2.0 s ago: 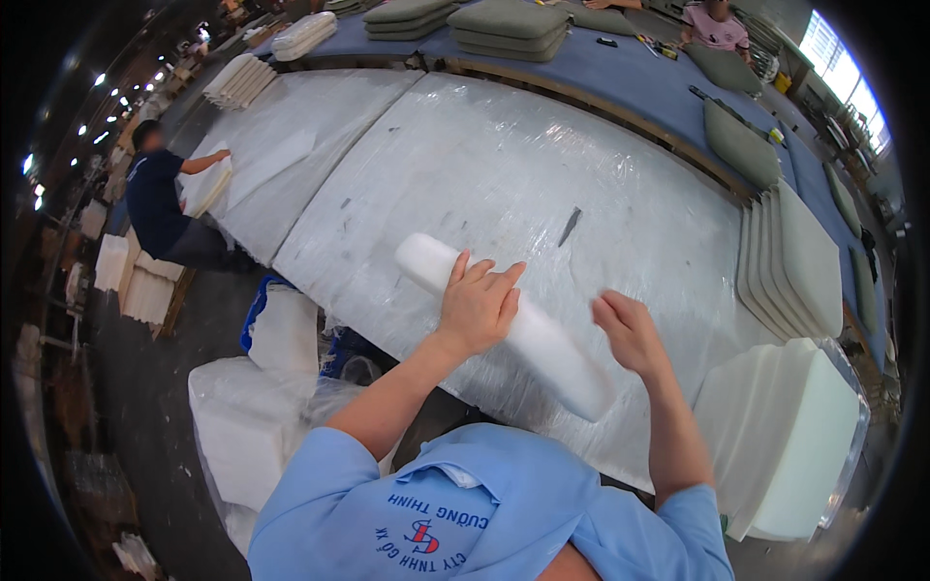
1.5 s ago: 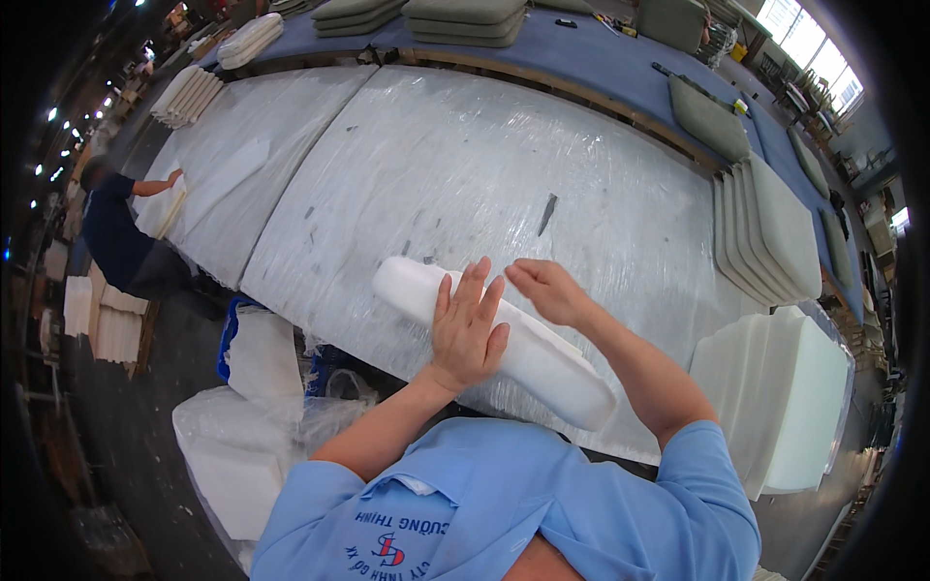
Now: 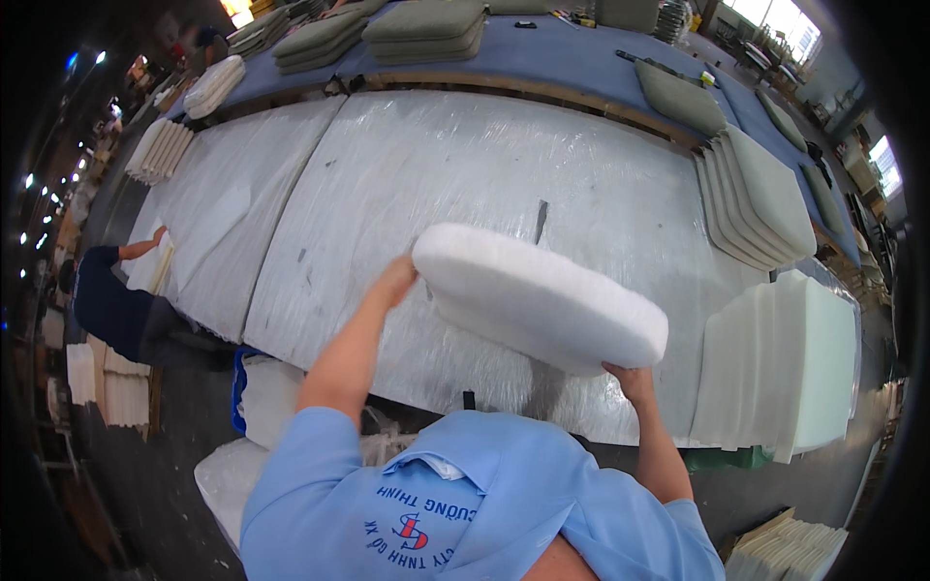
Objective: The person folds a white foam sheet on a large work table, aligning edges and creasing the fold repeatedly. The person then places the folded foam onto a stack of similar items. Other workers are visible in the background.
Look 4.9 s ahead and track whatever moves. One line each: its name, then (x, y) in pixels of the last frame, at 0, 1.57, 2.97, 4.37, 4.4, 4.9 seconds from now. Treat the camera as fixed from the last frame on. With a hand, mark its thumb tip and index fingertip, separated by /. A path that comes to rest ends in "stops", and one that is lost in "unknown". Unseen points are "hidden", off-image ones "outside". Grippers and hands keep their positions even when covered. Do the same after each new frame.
white padded foam cushion: (538, 301) (565, 353) (804, 402) (528, 377) (525, 372) (522, 328)
left hand: (423, 237)/(430, 240) (489, 405)/(487, 385) (794, 412)/(806, 386) (450, 575)/(441, 566) outside/(437, 572) outside
right hand: (604, 364)/(612, 344) (586, 395)/(574, 391) (763, 441)/(759, 442) (583, 446)/(589, 450) (570, 444)/(577, 448) (395, 464)/(397, 462)

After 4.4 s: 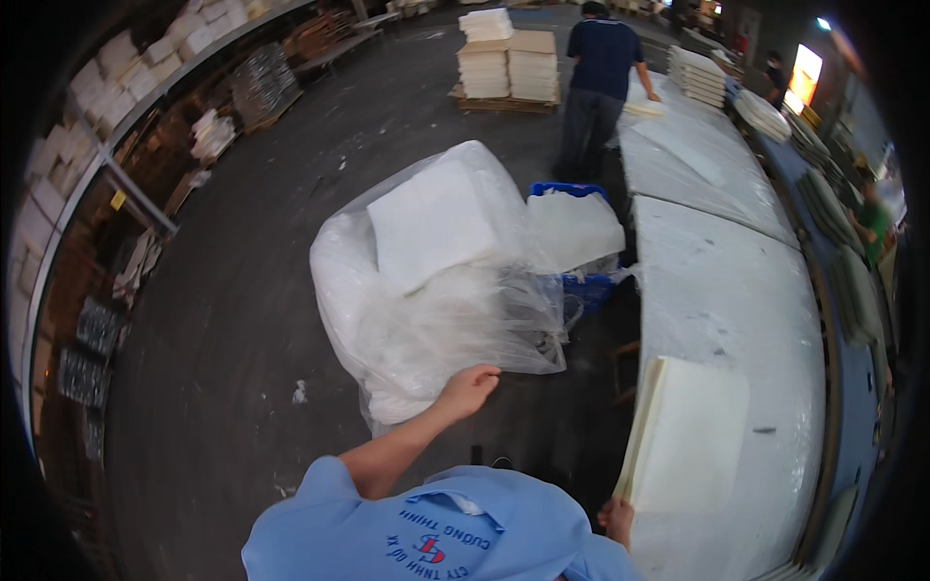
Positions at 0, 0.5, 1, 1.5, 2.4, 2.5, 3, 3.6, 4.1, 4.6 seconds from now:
light grey fabric cushion cover: (573, 229) (573, 229) (573, 229) (571, 238) (571, 198) (574, 185) (533, 220) (565, 410) (516, 542) outside
left hand: (498, 386)/(501, 377) (454, 380)/(455, 382) (451, 366)/(445, 375) (453, 351)/(449, 364) (440, 343)/(438, 352) (443, 338)/(441, 344) (471, 293)/(478, 300) (484, 350)/(502, 361) (530, 550)/(532, 541) (588, 574)/(593, 576)
right hand: (608, 497)/(604, 504) (576, 337)/(577, 340) (592, 272)/(594, 276) (594, 278)/(595, 283) (609, 169)/(607, 172) (605, 152)/(602, 155) (575, 165)/(565, 173) (685, 458)/(685, 453) (513, 547)/(536, 540) outside/(602, 572)

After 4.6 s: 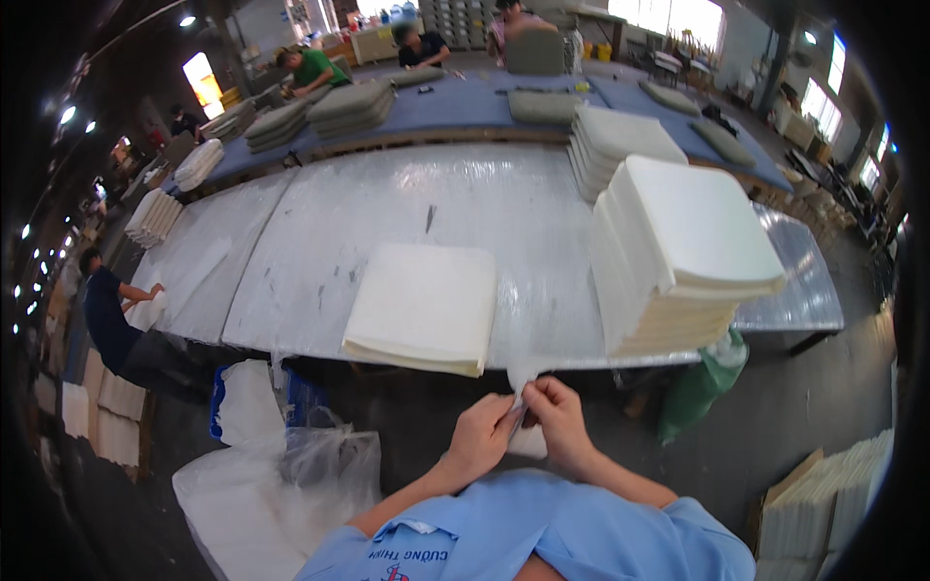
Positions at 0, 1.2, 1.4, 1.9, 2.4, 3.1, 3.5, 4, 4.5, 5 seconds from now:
light grey fabric cushion cover: (523, 414) (472, 360) (487, 360) (487, 382) (492, 366) (471, 366) (453, 383) (449, 402) (469, 419) (575, 361)
left hand: (516, 410)/(520, 403) (465, 347)/(472, 358) (478, 355)/(479, 359) (483, 381)/(484, 375) (477, 381)/(476, 372) (453, 363)/(457, 344) (428, 370)/(426, 358) (407, 377)/(431, 379) (467, 383)/(467, 381) (590, 336)/(603, 323)
right hand: (527, 390)/(519, 392) (480, 374)/(484, 368) (482, 384)/(485, 373) (492, 375)/(493, 386) (484, 373)/(486, 379) (492, 368)/(485, 354) (469, 406)/(468, 390) (474, 405)/(470, 390) (494, 425)/(480, 411) (583, 371)/(574, 361)

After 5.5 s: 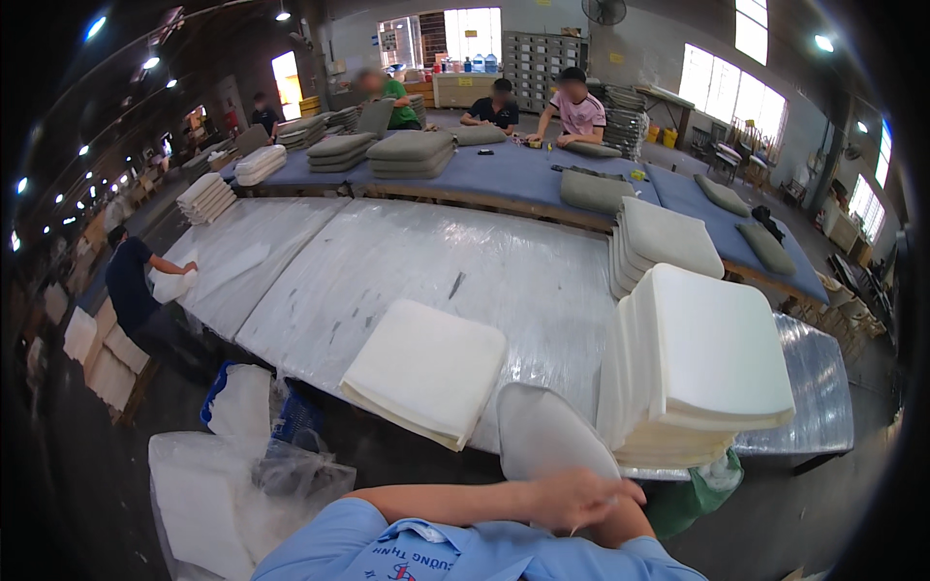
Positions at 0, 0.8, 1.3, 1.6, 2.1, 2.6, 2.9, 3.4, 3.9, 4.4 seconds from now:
light grey fabric cushion cover: (552, 440) (500, 463) (463, 476) (457, 482) (445, 478) (401, 339) (344, 444) (348, 442) (392, 417) (383, 463)
left hand: (610, 505)/(637, 493) (406, 405)/(404, 384) (369, 405)/(368, 391) (361, 407)/(361, 396) (351, 424)/(362, 410) (418, 466)/(401, 417) (319, 390)/(314, 381) (343, 430)/(345, 435) (324, 426)/(337, 420) (452, 501)/(477, 464)
right hand: (537, 434)/(536, 422) (485, 440)/(483, 428) (434, 436)/(433, 425) (430, 444)/(429, 435) (420, 445)/(419, 438) (385, 320)/(385, 313) (354, 428)/(357, 430) (375, 420)/(369, 419) (533, 397)/(528, 403) (388, 452)/(387, 448)

